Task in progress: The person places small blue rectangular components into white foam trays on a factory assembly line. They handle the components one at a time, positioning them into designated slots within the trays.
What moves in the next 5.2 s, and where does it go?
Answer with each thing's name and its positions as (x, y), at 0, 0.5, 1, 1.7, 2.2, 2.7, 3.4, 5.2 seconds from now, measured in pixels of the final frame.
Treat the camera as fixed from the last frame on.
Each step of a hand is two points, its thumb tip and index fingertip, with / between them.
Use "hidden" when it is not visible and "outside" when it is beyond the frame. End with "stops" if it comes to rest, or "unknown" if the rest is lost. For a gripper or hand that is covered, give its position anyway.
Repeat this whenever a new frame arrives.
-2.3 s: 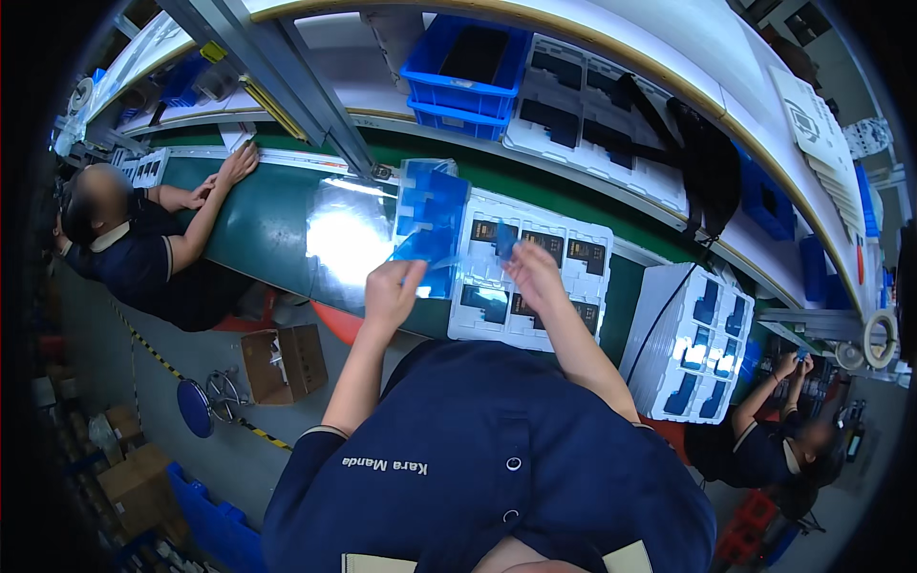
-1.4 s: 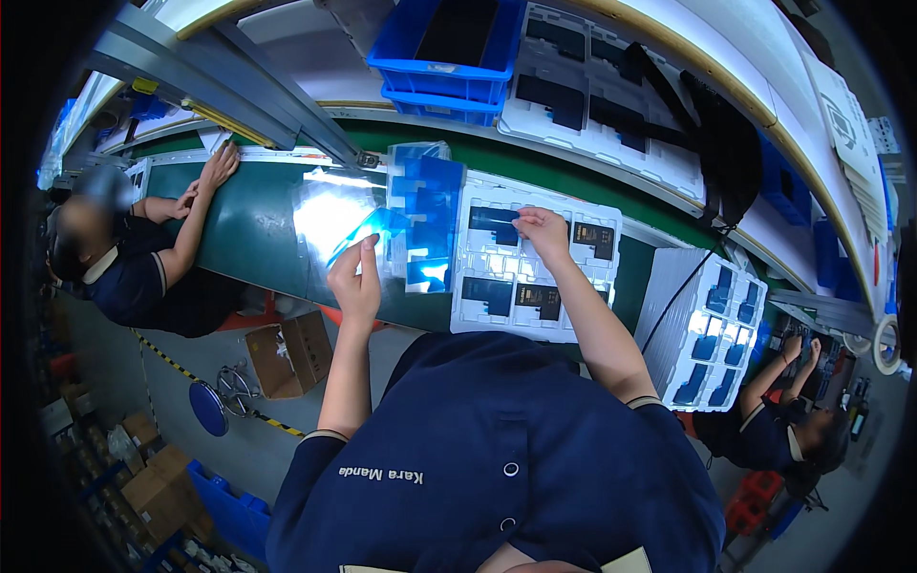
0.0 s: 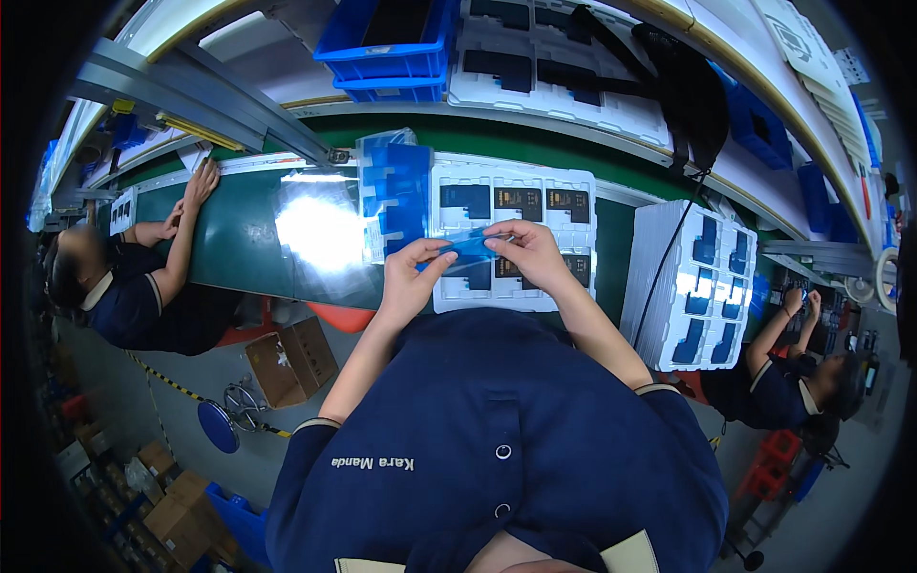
clear backing sheet with blue films: (461, 249) (442, 244) (407, 227) (411, 229) (422, 241) (465, 218) (478, 258) (401, 233)
small blue protective film: (470, 245) (474, 244) (522, 190) (518, 198) stops
small blue protective film: hidden hidden hidden hidden hidden (466, 237) (482, 251) (518, 265)
small blue protective film: hidden hidden hidden hidden hidden (464, 194) hidden (405, 222)
left hand: (449, 257)/(446, 242) (433, 248)/(427, 257) (391, 231)/(401, 238) (400, 233)/(406, 238) (409, 239)/(411, 236) (455, 261)/(439, 211) (464, 260)/(455, 270) (371, 231)/(387, 231)
right hand: (490, 245)/(485, 236) (503, 234)/(498, 231) (537, 197)/(543, 185) (533, 200)/(538, 192) (531, 202)/(538, 191) (495, 250)/(495, 209) (505, 262)/(507, 249) (534, 268)/(538, 256)

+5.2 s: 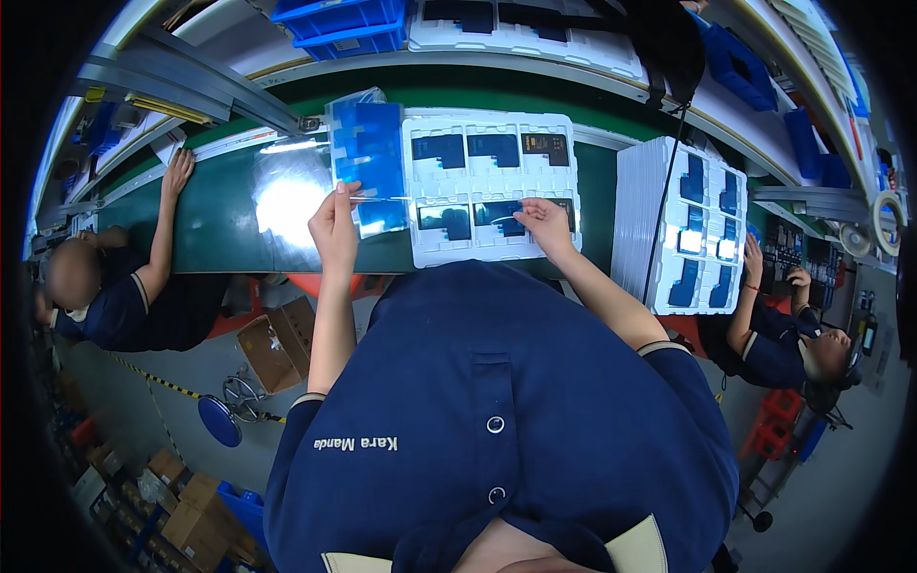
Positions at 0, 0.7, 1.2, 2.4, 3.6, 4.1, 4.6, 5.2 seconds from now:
clear backing sheet with blue films: (372, 186) (397, 175) (432, 191) (310, 157) hidden hidden hidden hidden
small blue protective film: (375, 175) (400, 170) (429, 173) (590, 143) (541, 151) stops
left hand: (341, 186)/(359, 186) (392, 191)/(389, 178) (424, 203)/(409, 163) (337, 140)/(313, 130) (526, 208)/(510, 139) (526, 209)/(524, 146) (488, 181)/(465, 143) (362, 196)/(359, 207)
right hand: (516, 217)/(519, 205) (514, 217)/(521, 195) (458, 187)/(449, 167) (602, 157)/(605, 150) (558, 154)/(561, 146) (558, 155)/(560, 147) (561, 159)/(583, 136) (559, 167)/(577, 151)

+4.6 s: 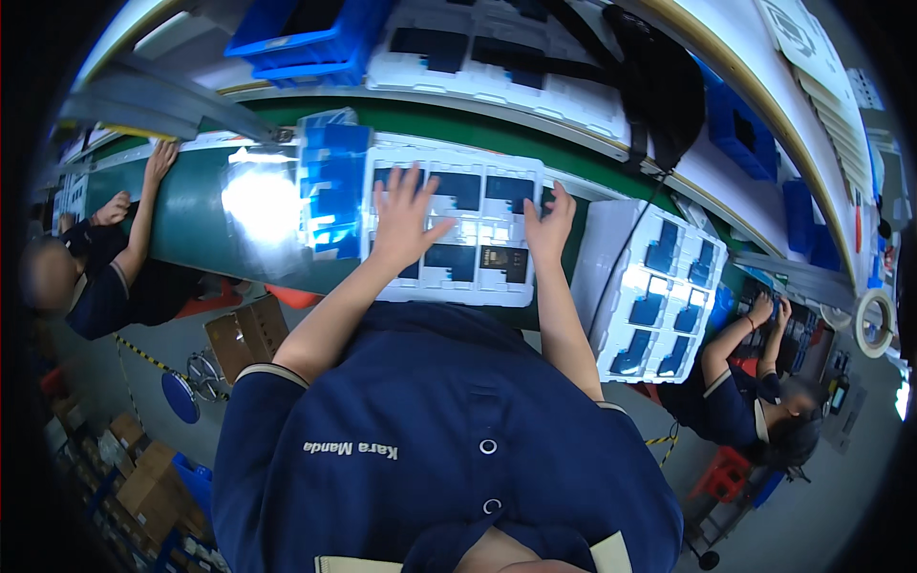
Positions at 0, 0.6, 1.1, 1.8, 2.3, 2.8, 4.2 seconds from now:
clear backing sheet with blue films: (332, 193) (333, 188) (333, 183) (313, 161) (424, 272) (445, 278) (410, 190)
small blue protective film: hidden hidden hidden hidden (423, 307) (447, 309) (501, 259)
left hand: (444, 221)/(427, 179) (323, 217)/(320, 227) (317, 219)/(313, 211) (307, 196)/(314, 186) (416, 283)/(416, 242) (433, 303)/(431, 300) (468, 240)/(444, 185)
right hand: (528, 204)/(556, 183) (524, 213)/(546, 198) (462, 297)/(466, 282) (520, 303)/(516, 288) (446, 312)/(453, 269) (469, 308)/(471, 308) (519, 259)/(526, 251)

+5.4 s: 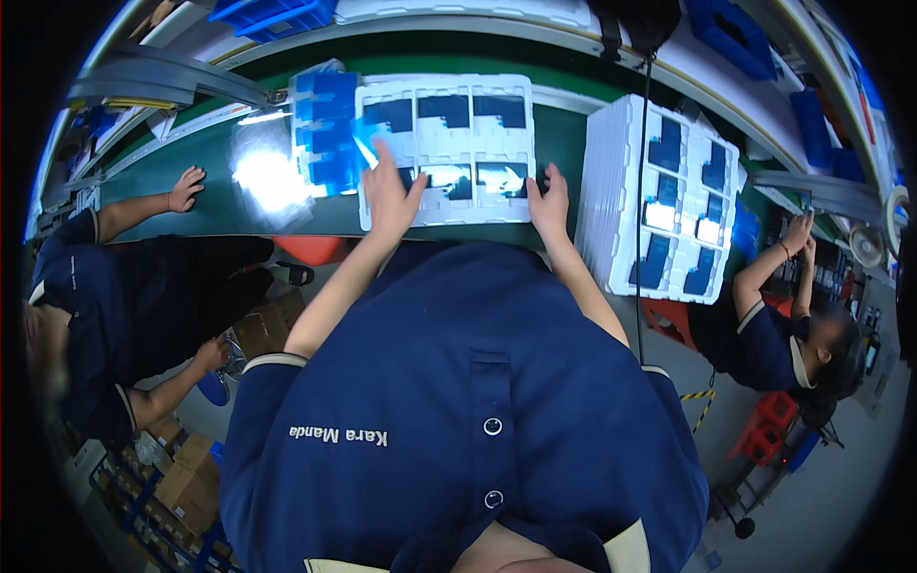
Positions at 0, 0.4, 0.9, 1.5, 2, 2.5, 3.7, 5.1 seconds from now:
white six-slot tray: (446, 150) (446, 149) (446, 147) (445, 148) (446, 144) (448, 141) (454, 140) (462, 243)
clear backing sheet with blue films: (355, 150) (322, 212) (324, 205) (330, 209) (328, 210) (333, 209) (304, 201) hidden
small blue protective film: (388, 115) (388, 115) (388, 115) (388, 115) (388, 115) (388, 115) (388, 115) (426, 163)
small blue protective film: (443, 109) (443, 109) (443, 109) (443, 109) (443, 109) (443, 109) (443, 109) (491, 201)
small blue protective film: (446, 180) (446, 180) (446, 180) (446, 180) (446, 180) (446, 180) (446, 180) (461, 268)
small blue protective film: (499, 110) (499, 110) (499, 110) (499, 110) (499, 110) (499, 110) (499, 110) (547, 243)
small blue protective film: (502, 179) (502, 179) (502, 179) (502, 179) (502, 179) (502, 179) (502, 179) (512, 315)
left hand: (425, 179)/(379, 145) (399, 196)/(354, 183) (410, 202)/(356, 184) (418, 208)/(360, 188) (419, 204)/(359, 184) (421, 200)/(364, 186) (380, 170)/(350, 172) (355, 215)/(366, 208)
right hand: (529, 181)/(549, 166) (509, 185)/(535, 167) (516, 170)/(539, 159) (481, 87)/(533, 58) (420, 107)/(449, 58) (448, 102)/(464, 80) (546, 116)/(540, 116) (557, 289)/(564, 263)

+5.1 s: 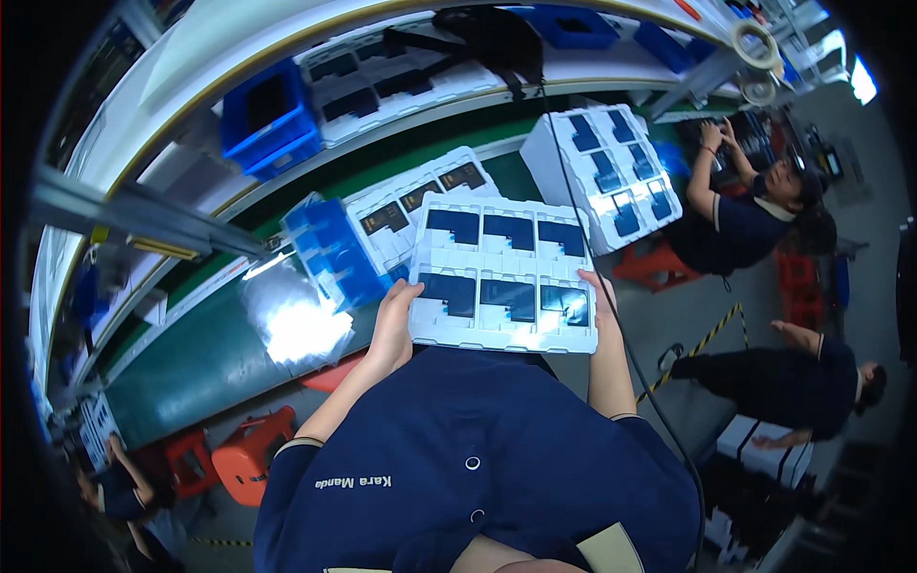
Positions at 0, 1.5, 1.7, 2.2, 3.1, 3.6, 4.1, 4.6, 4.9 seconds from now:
white six-slot tray: (504, 272) (611, 189) (613, 178) (616, 173) (614, 175) (621, 169) stops
clear backing sheet with blue films: hidden (445, 159) (441, 174) (471, 180) (477, 199) (438, 220) (391, 253) stops
small blue protective film: (453, 225) (570, 167) (573, 145) (579, 134) (575, 136) (578, 134) stops
small blue protective film: (509, 231) (607, 143) (611, 131) (618, 128) (614, 129) (615, 127) (622, 128) stops
small blue protective film: (507, 299) (594, 212) (590, 189) (587, 178) (582, 181) (586, 176) hidden hidden hidden
small blue protective film: (560, 236) (635, 180) (636, 168) (636, 165) (631, 165) (633, 163) (640, 162) stops
small blue protective film: (565, 305) (658, 215) (657, 206) (655, 205) (653, 204) (656, 199) stops
left hand: (421, 285)/(421, 282) (482, 198)/(470, 182) (479, 203)/(465, 192) (484, 196)/(466, 187) (511, 215)/(490, 202) (491, 249)/(459, 217) (446, 264)/(411, 247) (445, 272)/(415, 250) (444, 271)/(414, 249)
right hand: (579, 275)/(571, 258) (653, 237)/(653, 231) (648, 224)/(659, 225) (643, 220)/(658, 228) (637, 221)/(656, 231) (638, 218)/(658, 209) (598, 160)/(613, 140) (581, 163)/(595, 145) unknown

